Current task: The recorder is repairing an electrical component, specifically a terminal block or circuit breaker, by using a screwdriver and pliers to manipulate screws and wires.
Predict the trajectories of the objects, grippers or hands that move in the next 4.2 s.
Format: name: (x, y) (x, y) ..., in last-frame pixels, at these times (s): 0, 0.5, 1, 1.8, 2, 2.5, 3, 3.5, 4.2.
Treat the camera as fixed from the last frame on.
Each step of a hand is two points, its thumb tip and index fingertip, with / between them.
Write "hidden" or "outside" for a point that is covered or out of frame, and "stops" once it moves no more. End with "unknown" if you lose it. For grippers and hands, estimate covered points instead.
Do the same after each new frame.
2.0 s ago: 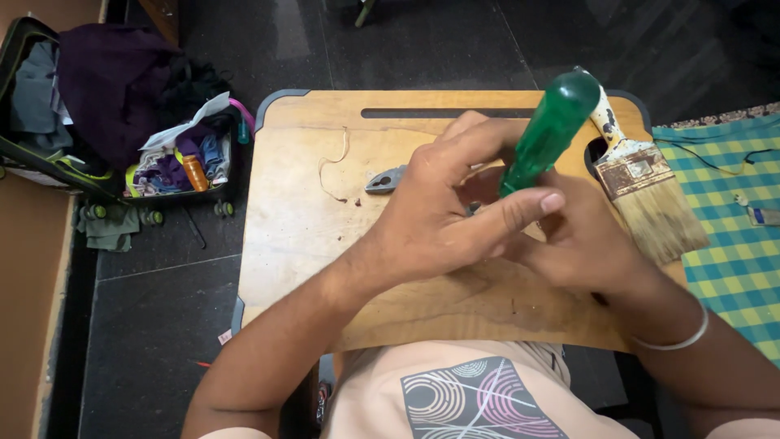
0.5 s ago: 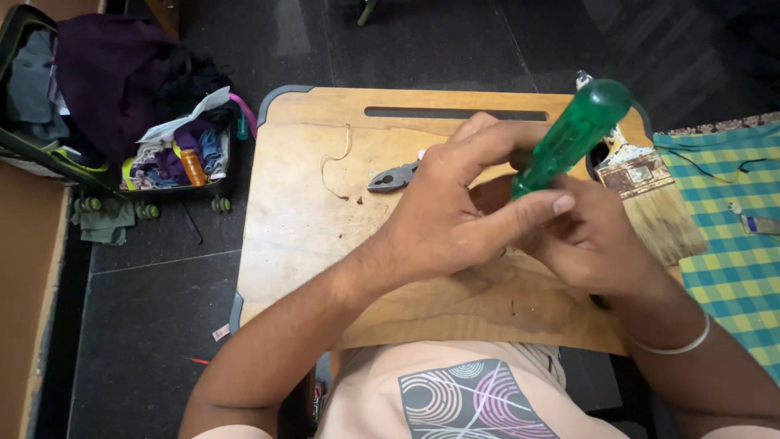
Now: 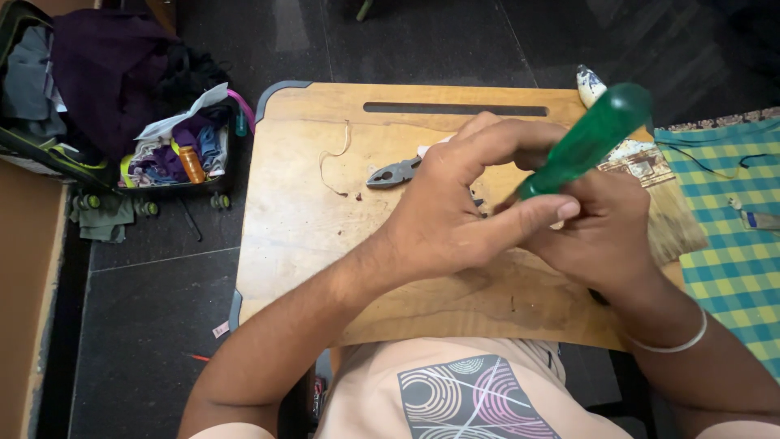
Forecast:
green-handled screwdriver: (535, 187) (534, 185) (529, 185) (534, 187) (533, 185) (527, 185) (489, 129) (406, 90) (419, 138)
small bent metal contact strip: hidden hidden hidden hidden hidden hidden (529, 224) (539, 202) (488, 173)
left hand: (563, 215)/(558, 153) (565, 217)/(558, 147) (563, 214)/(554, 146) (565, 218)/(559, 152) (564, 214)/(559, 149) (564, 214)/(556, 152) (526, 158)/(522, 105) (447, 90)/(443, 63) (455, 151)/(445, 150)
right hand: (505, 220)/(508, 189) (496, 229)/(505, 179) (500, 225)/(503, 198) (502, 215)/(509, 184) (500, 220)/(506, 181) (513, 208)/(513, 185) (545, 227)/(539, 206) (557, 199)/(551, 188) (491, 157)/(483, 146)

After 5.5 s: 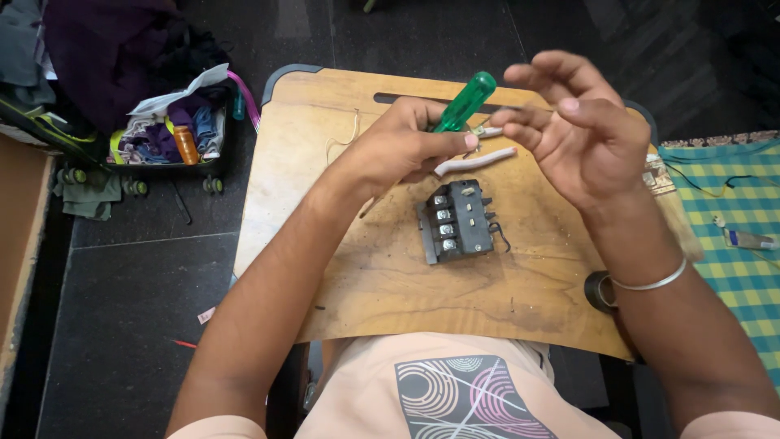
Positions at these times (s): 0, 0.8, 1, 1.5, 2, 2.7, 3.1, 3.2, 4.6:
green-handled screwdriver: (441, 132) (442, 125) (431, 144) (426, 175) (417, 180) (361, 130) (357, 129) (357, 131) (370, 133)
small bent metal contact strip: (480, 132) (479, 107) (468, 126) (450, 163) (450, 169) (417, 126) (413, 124) (413, 126) (427, 134)
left hand: (474, 143)/(458, 152) (487, 132)/(484, 137) (479, 147)/(475, 147) (455, 182)/(443, 184) (442, 187)/(439, 180) (398, 120)/(397, 125) (392, 115)/(391, 121) (394, 117)/(393, 122) (408, 123)/(405, 128)
right hand: (559, 105)/(539, 61) (510, 124)/(508, 106) (497, 145)/(492, 119) (476, 173)/(472, 156) (479, 177)/(472, 167) (497, 188)/(483, 179) (507, 200)/(476, 193) (503, 198)/(475, 193) (498, 196)/(477, 191)

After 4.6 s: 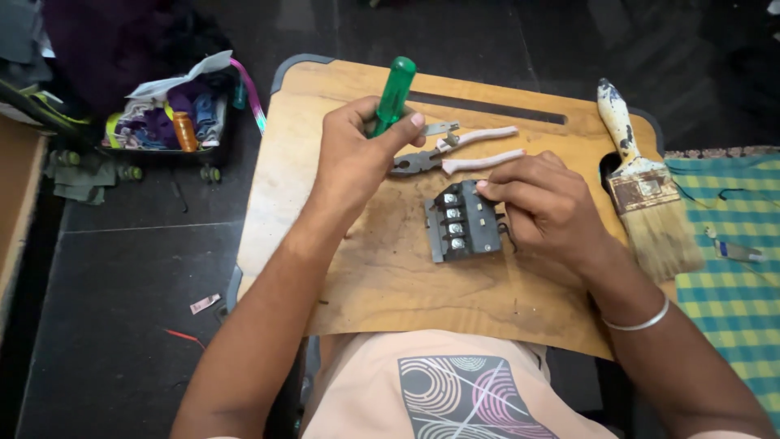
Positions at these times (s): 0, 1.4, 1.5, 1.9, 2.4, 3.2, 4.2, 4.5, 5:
right hand: (507, 195)/(487, 190) (513, 212)/(486, 205) (507, 214)/(481, 208) (513, 211)/(483, 202) (510, 215)/(483, 203) (515, 202)/(486, 189) (510, 203)/(484, 189) (509, 204)/(483, 189) (505, 197)/(476, 187)

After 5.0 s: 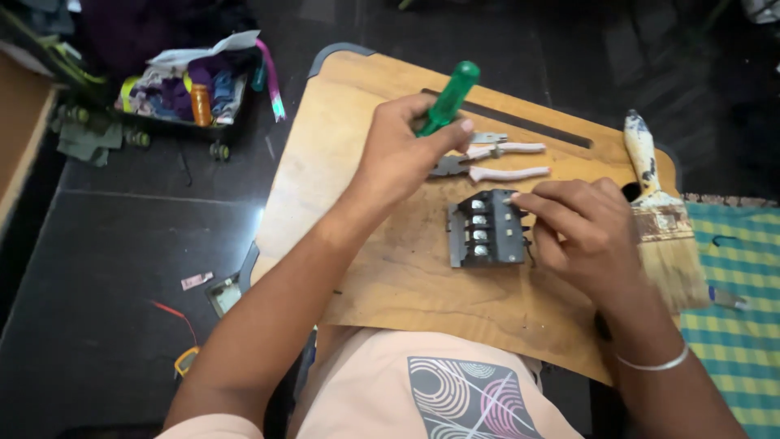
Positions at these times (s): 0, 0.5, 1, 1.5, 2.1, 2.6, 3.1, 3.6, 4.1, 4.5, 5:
green-handled screwdriver: (429, 129) (426, 152) (428, 158) (466, 201) (466, 200) (467, 199) (468, 200) (468, 202) (492, 148) (523, 130) (651, 183)
dark grey terminal block: (489, 228) (507, 227) (543, 240) (534, 240) (534, 234) (534, 232) (537, 231) (536, 234) (528, 231) (504, 210) (504, 210)
small bent metal contact strip: (486, 139) (463, 172) (461, 191) (419, 170) stops
left hand: (469, 124)/(462, 126) (459, 155)/(448, 134) (451, 163)/(452, 151) (506, 220)/(493, 202) (509, 220)/(489, 200) (510, 223)/(493, 192) (513, 221)/(494, 191) (511, 224)/(500, 190) (510, 135)/(518, 140) (536, 122)/(543, 105) (698, 181)/(687, 153)
right hand: (544, 215)/(520, 200) (503, 272)/(529, 166) (576, 281)/(580, 179) (569, 278)/(571, 198) (567, 276)/(570, 200) (568, 278)/(568, 203) (573, 276)/(572, 204) (567, 279)/(565, 208) (550, 279)/(553, 201) (591, 260)/(606, 207) (611, 231)/(638, 208)

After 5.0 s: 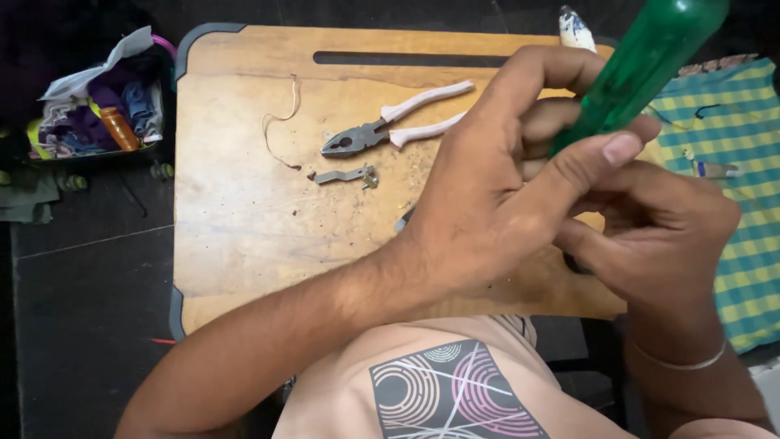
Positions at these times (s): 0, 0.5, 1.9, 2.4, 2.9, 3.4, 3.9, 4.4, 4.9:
green-handled screwdriver: (573, 144) (571, 150) (580, 152) (512, 192) (505, 199) (505, 200) (504, 197) (504, 195) (507, 186)
dark grey terminal block: (412, 219) (412, 219) (438, 228) (437, 235) (436, 235) (439, 234) (438, 234) (442, 234) (445, 235)
left hand: (613, 144)/(601, 101) (616, 162)/(604, 111) (453, 258)/(440, 180) (459, 246)/(436, 180) stops
right hand: (547, 205)/(574, 167) (553, 192)/(574, 171) (572, 180)/(562, 170) (499, 196)/(485, 191) (504, 199)/(478, 189) (495, 199)/(479, 195) (497, 199)/(481, 195) (501, 200)/(477, 193) (508, 198)/(476, 176)

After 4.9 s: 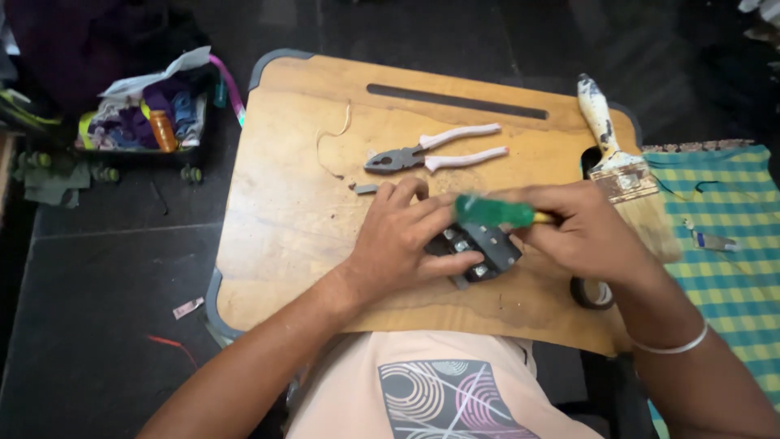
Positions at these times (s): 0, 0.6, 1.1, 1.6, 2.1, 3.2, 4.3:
green-handled screwdriver: (526, 216) (653, 178) (634, 186) (636, 218) (609, 270) (633, 238) (627, 203)
dark grey terminal block: (478, 248) (478, 242) (478, 241) (478, 242) (476, 241) (478, 244) (500, 250)
left hand: (476, 261)/(466, 204) (473, 257)/(464, 201) (473, 256)/(464, 201) (474, 258)/(464, 204) (475, 256)/(464, 201) (474, 258)/(463, 204) (566, 259)/(553, 235)
right hand: (526, 226)/(499, 204) (722, 169)/(618, 186) (691, 181)/(600, 197) (696, 221)/(602, 223) (639, 294)/(570, 278) outside/(742, 197) (778, 157)/(748, 118)

